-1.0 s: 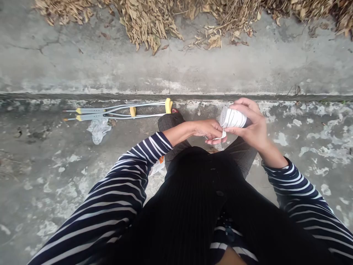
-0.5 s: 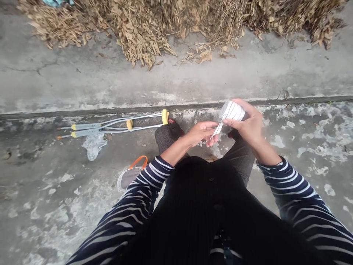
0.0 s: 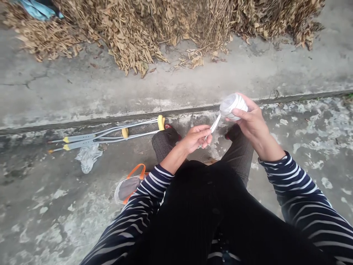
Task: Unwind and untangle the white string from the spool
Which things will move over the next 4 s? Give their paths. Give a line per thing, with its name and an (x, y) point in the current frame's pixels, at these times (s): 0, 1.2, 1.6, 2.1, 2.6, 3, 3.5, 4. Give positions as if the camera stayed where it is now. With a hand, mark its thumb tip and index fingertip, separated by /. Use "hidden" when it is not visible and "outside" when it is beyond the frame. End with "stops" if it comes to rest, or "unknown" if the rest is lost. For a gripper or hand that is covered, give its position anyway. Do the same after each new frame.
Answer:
spool of white string: (233, 107) (227, 117) (236, 115) (241, 113) (234, 113) (224, 118) (221, 118) (219, 114)
loose white string: (214, 126) (216, 142) (209, 131) (208, 127) (214, 130) (211, 132) (210, 135) (213, 132)
left hand: (212, 131)/(212, 133) (218, 145)/(213, 151) (205, 135)/(202, 142) (205, 130)/(206, 129) (210, 137)/(209, 141) (209, 138)/(213, 141) (211, 134)/(215, 137) (215, 127)/(216, 130)
right hand: (230, 110)/(233, 95) (229, 123)/(222, 105) (248, 111)/(228, 106) (254, 107)/(234, 105) (238, 110)/(233, 103) (216, 125)/(220, 107) (214, 124)/(213, 106) (218, 122)/(211, 111)

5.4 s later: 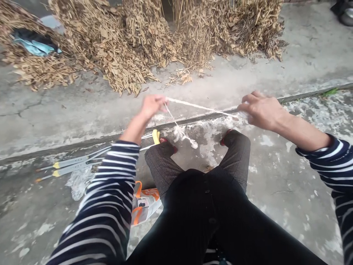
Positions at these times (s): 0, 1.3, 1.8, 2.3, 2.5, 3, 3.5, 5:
spool of white string: hidden (289, 71) (265, 83) (248, 93) (248, 94) (240, 108) (226, 120) (222, 126)
loose white string: (179, 103) (223, 130) (197, 115) (173, 101) (198, 98) (188, 100) (204, 112) (200, 126)
left hand: (169, 98)/(169, 105) (222, 136)/(221, 141) unknown
right hand: (238, 116)/(239, 113) (279, 88)/(284, 62) unknown

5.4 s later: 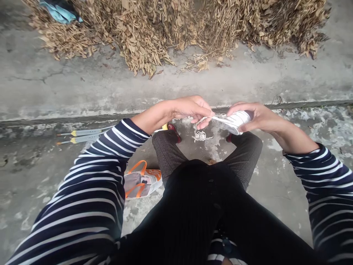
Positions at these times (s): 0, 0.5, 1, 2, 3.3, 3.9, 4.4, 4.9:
spool of white string: (237, 121) (240, 117) (245, 115) (234, 120) (225, 119) (238, 109) (291, 89) (269, 91)
loose white string: (212, 118) (215, 120) (218, 125) (221, 113) (214, 110) (220, 125) (186, 106) (209, 125)
left hand: (218, 120)/(205, 125) (213, 122)/(211, 124) (217, 129)/(221, 129) (217, 111)/(216, 113) (220, 112)/(215, 113) (231, 116)/(229, 121) (187, 106)/(185, 108) (200, 122)/(197, 125)
right hand: (234, 130)/(227, 118) (233, 128)/(229, 114) (237, 124)/(233, 109) (231, 132)/(227, 115) (222, 132)/(224, 110) (234, 117)/(235, 100) (278, 104)/(293, 77) (255, 108)/(264, 78)

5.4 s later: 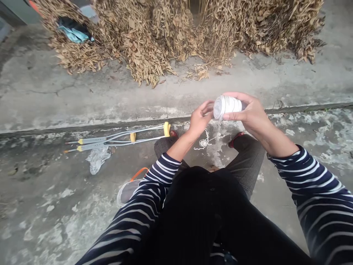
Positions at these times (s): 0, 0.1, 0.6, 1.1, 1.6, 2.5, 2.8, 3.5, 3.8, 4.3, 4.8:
spool of white string: (228, 107) (227, 108) (212, 110) (205, 87) (239, 81) (239, 46) (243, 39) (231, 63) (230, 70) (232, 67) (240, 75)
loose white string: (216, 129) (217, 129) (204, 133) (189, 116) (206, 119) (218, 104) (215, 105) (208, 114) (205, 113) (207, 111) (216, 107)
left hand: (220, 113)/(219, 103) (216, 110)/(214, 101) (209, 115)/(209, 116) (193, 106)/(194, 109) (203, 110)/(204, 110) (227, 96)/(223, 92) (220, 95)/(219, 101) (222, 76)/(218, 89) (226, 84)/(221, 84) (221, 82)/(222, 81) (225, 97)/(221, 100)
right hand: (220, 118)/(223, 98) (218, 119)/(220, 99) (206, 120)/(207, 101) (204, 94)/(198, 76) (241, 85)/(230, 69) (218, 55)/(230, 18) (244, 19)/(228, 27) (233, 63)/(224, 55) (228, 84)/(221, 52) (227, 77)/(223, 54) (242, 71)/(237, 67)

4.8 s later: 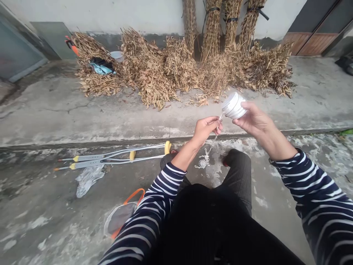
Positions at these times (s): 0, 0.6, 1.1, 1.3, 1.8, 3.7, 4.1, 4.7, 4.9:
spool of white string: (234, 106) (229, 116) (234, 110) (232, 111) (231, 113) (235, 108) (225, 118) (222, 126) (223, 127)
loose white string: (218, 127) (214, 141) (218, 129) (217, 131) (216, 128) (223, 126) (217, 131) (214, 138) (212, 139)
left hand: (225, 120)/(221, 122) (225, 131)/(220, 130) (221, 132)/(221, 134) (222, 131)/(222, 130) (217, 126)/(218, 132) (224, 128)/(225, 130) (220, 127)/(222, 131) (217, 129)/(218, 134) (217, 132)/(216, 138)
right hand: (236, 104)/(232, 101) (229, 116)/(227, 112) (229, 116)/(230, 100) (228, 117)/(228, 102) (226, 118)/(226, 106) (229, 114)/(232, 100) (222, 125)/(219, 111) (217, 134)/(215, 120) (220, 134)/(217, 121)

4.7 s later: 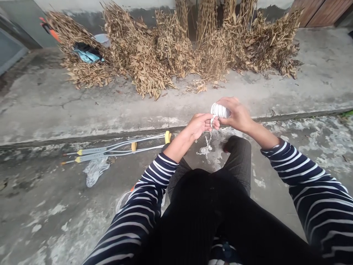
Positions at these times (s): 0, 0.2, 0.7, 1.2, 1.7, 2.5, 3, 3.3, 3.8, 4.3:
spool of white string: (220, 111) (222, 113) (227, 104) (234, 98) (226, 102) (230, 98) (229, 101) (227, 102) stops
loose white string: (212, 124) (210, 126) (211, 131) (218, 126) (219, 123) (218, 117) (215, 119) (214, 123) (217, 126) (218, 122)
left hand: (215, 115)/(217, 119) (215, 118)/(215, 124) (215, 128)/(212, 137) (215, 135)/(213, 128) (225, 114)/(223, 114) (218, 116)/(218, 114) (219, 116)/(218, 116) (218, 117)/(218, 118) (223, 121)/(221, 120) (222, 122)/(222, 127)
right hand: (215, 119)/(213, 105) (219, 120)/(216, 106) (224, 113)/(220, 97) (228, 109)/(230, 89) (222, 113)/(220, 93) (224, 108)/(227, 87) (224, 112)/(226, 90) (221, 113)/(222, 92) stops

